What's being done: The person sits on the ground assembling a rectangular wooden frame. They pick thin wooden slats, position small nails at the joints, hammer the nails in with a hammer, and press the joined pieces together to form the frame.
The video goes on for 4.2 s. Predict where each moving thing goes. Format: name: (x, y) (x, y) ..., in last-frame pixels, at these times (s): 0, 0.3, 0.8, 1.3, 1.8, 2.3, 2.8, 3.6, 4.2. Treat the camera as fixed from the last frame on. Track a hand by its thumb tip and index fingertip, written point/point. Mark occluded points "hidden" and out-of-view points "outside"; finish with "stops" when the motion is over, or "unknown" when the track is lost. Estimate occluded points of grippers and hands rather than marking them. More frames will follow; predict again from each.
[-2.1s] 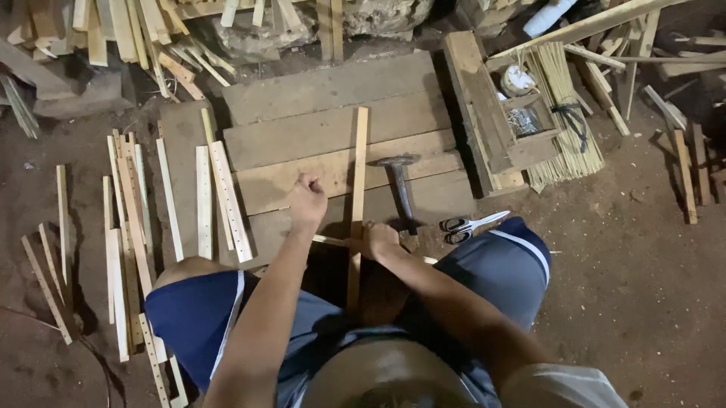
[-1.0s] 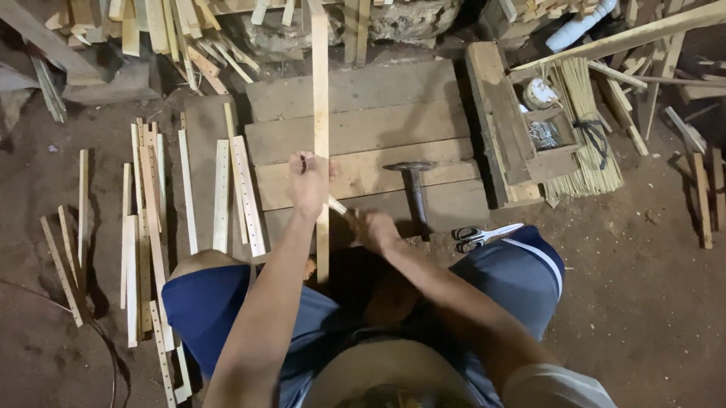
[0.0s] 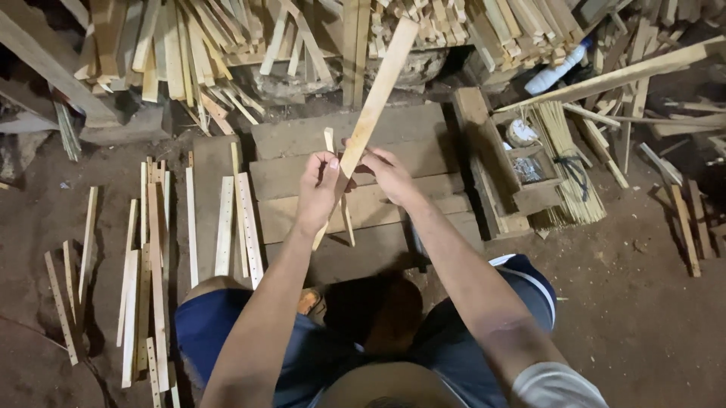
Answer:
wide tan wooden slat with holes: (354, 150) (358, 151) (359, 153) (352, 160) (332, 148) (341, 164) (326, 188) (345, 173) (355, 187)
thin pale wooden slat: (341, 195) (343, 194) (345, 194) (340, 200) (331, 196) (321, 187) (338, 181) (371, 139) (380, 147)
left hand: (334, 160)/(339, 161) (335, 161)/(340, 163) (336, 164)/(340, 165) (334, 166)/(337, 168) (326, 159)/(329, 164) (303, 157)/(306, 160) (316, 152)/(321, 146) (332, 146)/(338, 150) (346, 162)/(354, 165)
right hand: (355, 150)/(347, 149) (375, 134)/(353, 136) (389, 130)/(350, 131) (346, 143)/(341, 160) (356, 169)/(353, 170) (349, 193)/(342, 213) (341, 166)/(329, 164) (353, 146)/(357, 145) (354, 164)/(355, 173)

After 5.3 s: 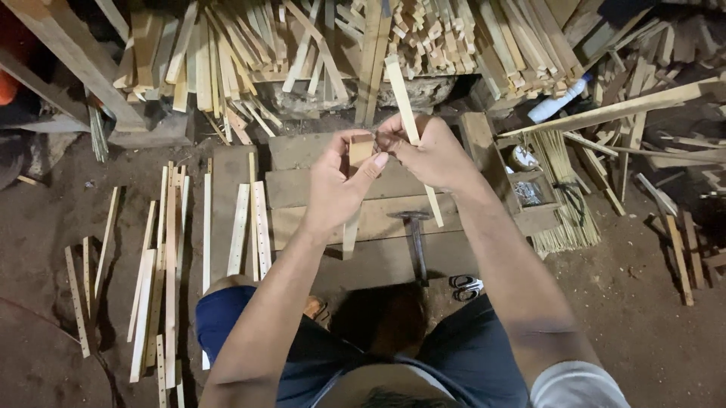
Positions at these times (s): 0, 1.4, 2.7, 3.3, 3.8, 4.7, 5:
wide tan wooden slat with holes: (354, 204) (328, 202) (327, 201) (313, 193) (336, 198) stops
thin pale wooden slat: (416, 147) (361, 162) (353, 134) (338, 131) (375, 136) (455, 120) (454, 124)
left hand: (381, 156)/(371, 137) (337, 133)/(327, 123) (345, 120)/(317, 107) (311, 112)/(305, 107) (353, 132)/(348, 123) (346, 140)/(336, 114) (324, 128)/(332, 109)
right hand: (380, 135)/(381, 137) (372, 196)/(373, 198) (367, 181)/(370, 177) (379, 190)/(391, 178) (369, 126)/(365, 108) (377, 117)/(369, 103) (379, 113)/(372, 102)

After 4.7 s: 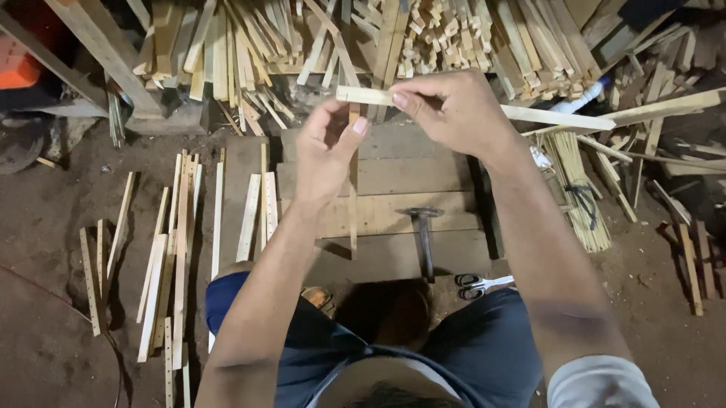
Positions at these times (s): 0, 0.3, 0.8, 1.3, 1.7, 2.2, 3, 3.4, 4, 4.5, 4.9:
wide tan wooden slat with holes: (354, 187) (348, 189) (343, 187) (351, 191) (352, 192) (354, 189) (355, 222) (354, 241) (359, 242) (356, 214) (362, 183)
thin pale wooden slat: (476, 110) (475, 114) (475, 115) (477, 106) (487, 99) (492, 99) (449, 116) (420, 160) (420, 177) (455, 119) (506, 58)
left hand: (365, 127)/(357, 101) (344, 114)/(352, 96) (333, 109)/(339, 96) (358, 115)/(356, 105) (362, 116)/(360, 106) (360, 112)/(364, 100) (354, 125)/(355, 124) (352, 163)/(354, 166) (357, 174)/(364, 187) (355, 117)/(364, 121) (362, 69)/(366, 61)
right hand: (398, 104)/(391, 90) (400, 100)/(393, 89) (398, 100)/(392, 89) (402, 100)/(388, 98) (403, 98)/(391, 98) (406, 103)/(395, 93) (378, 144)/(374, 136) (393, 213)/(389, 212) (394, 237)/(394, 241) (392, 163)/(395, 162) (405, 105)/(409, 101)

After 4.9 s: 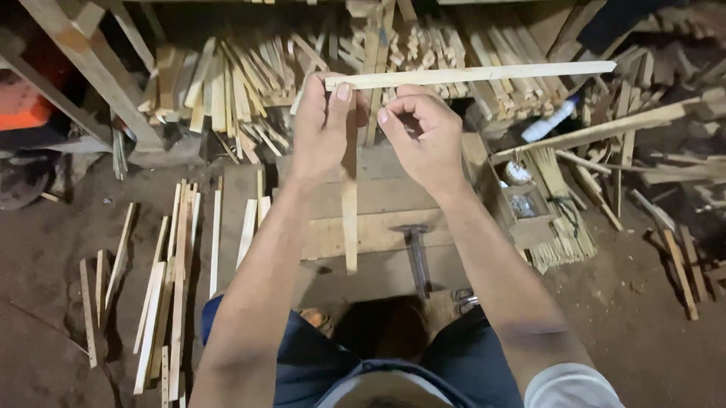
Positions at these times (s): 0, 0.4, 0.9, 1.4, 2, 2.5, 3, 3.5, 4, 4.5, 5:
wide tan wooden slat with holes: (349, 193) (342, 192) (344, 203) (344, 204) (343, 208) (343, 208) (343, 208) (340, 207) (343, 205) (361, 206) (386, 210)
thin pale wooden slat: (471, 75) (460, 96) (466, 110) (467, 115) (468, 118) (474, 122) (476, 125) (478, 127) (480, 131) (496, 136) (521, 144)
left hand: (345, 90)/(348, 83) (346, 103)/(356, 106) (353, 123)/(359, 121) (357, 125)/(362, 117) (361, 125)/(364, 117) (357, 123)/(361, 113) (349, 117)/(351, 111) (351, 122)/(353, 119) (345, 126)/(347, 125) (378, 127)/(379, 120) (424, 125)/(423, 117)
right hand: (384, 119)/(388, 115) (386, 93)/(384, 79) (357, 96)/(353, 98) (358, 105)/(352, 105) (360, 108)/(352, 110) (359, 106)/(352, 107) (356, 109)/(346, 108) (358, 110)/(346, 106) (396, 195)/(391, 200) (392, 188)/(388, 181) (416, 212)/(419, 207)

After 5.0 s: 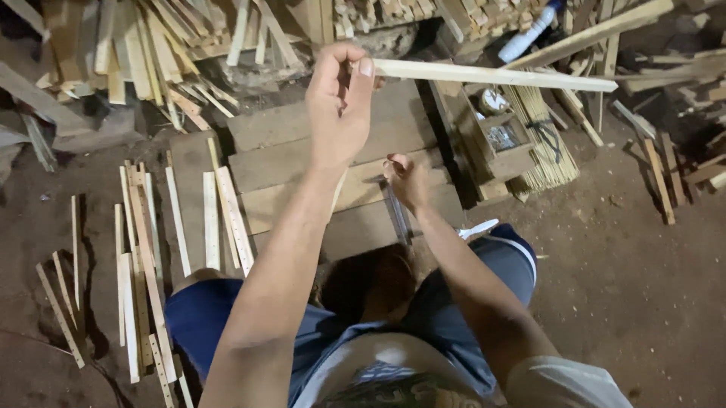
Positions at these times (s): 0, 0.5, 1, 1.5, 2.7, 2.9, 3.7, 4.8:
wide tan wooden slat with holes: (341, 176) (358, 177) (364, 173) (317, 162) (282, 184) (285, 182) (289, 184) (291, 185)
thin pale wooden slat: (485, 75) (498, 77) (503, 77) (460, 57) (424, 62) (428, 61) (435, 63) (432, 65)
dark metal hammer: (395, 204) (395, 204) (393, 196) (375, 160) outside (38, 13) hidden (103, 55)
left hand: (370, 66)/(367, 57) (393, 61)/(393, 54) (401, 61)/(400, 55) (317, 60)/(312, 52) (275, 85)/(276, 77) (277, 86)/(274, 73) (284, 87)/(284, 79) (284, 89)/(283, 84)
right hand: (387, 165)/(390, 158) (389, 199)/(394, 190) (390, 214)/(403, 209) (391, 189)/(386, 198) (362, 68)/outside (358, 77)/(317, 13) (363, 92)/(332, 55) (365, 105)/(332, 48)

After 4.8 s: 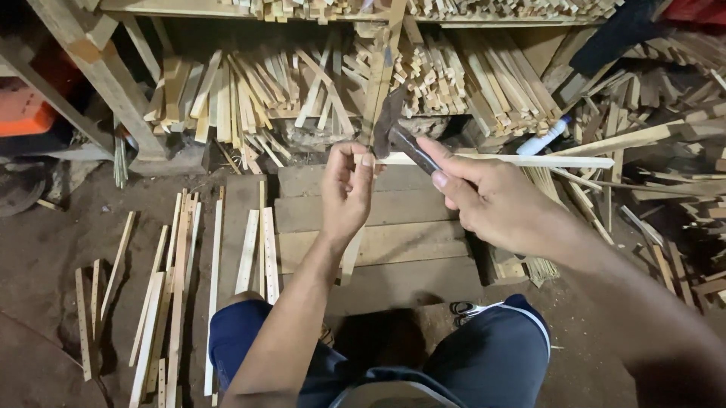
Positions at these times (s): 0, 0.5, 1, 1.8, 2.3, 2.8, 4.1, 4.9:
thin pale wooden slat: (488, 160) (486, 161) (486, 162) (488, 168) (492, 165) (493, 165) (503, 179) (504, 174)
dark metal hammer: (406, 142) (406, 143) (406, 136) (419, 127) (414, 143) (410, 150) (423, 139) (425, 139)
left hand: (369, 159)/(369, 155) (374, 167)/(372, 154) (374, 168)/(374, 157) (374, 167)/(377, 157) (375, 169)/(377, 159) (373, 163)/(372, 149) (383, 163)/(383, 160) (378, 160)/(379, 163)
right hand: (442, 180)/(419, 138) (438, 178)/(416, 135) (446, 183)/(420, 140) (452, 184)/(442, 128) (449, 194)/(434, 145) (447, 195)/(425, 156) (455, 192)/(441, 136) (456, 192)/(443, 132)

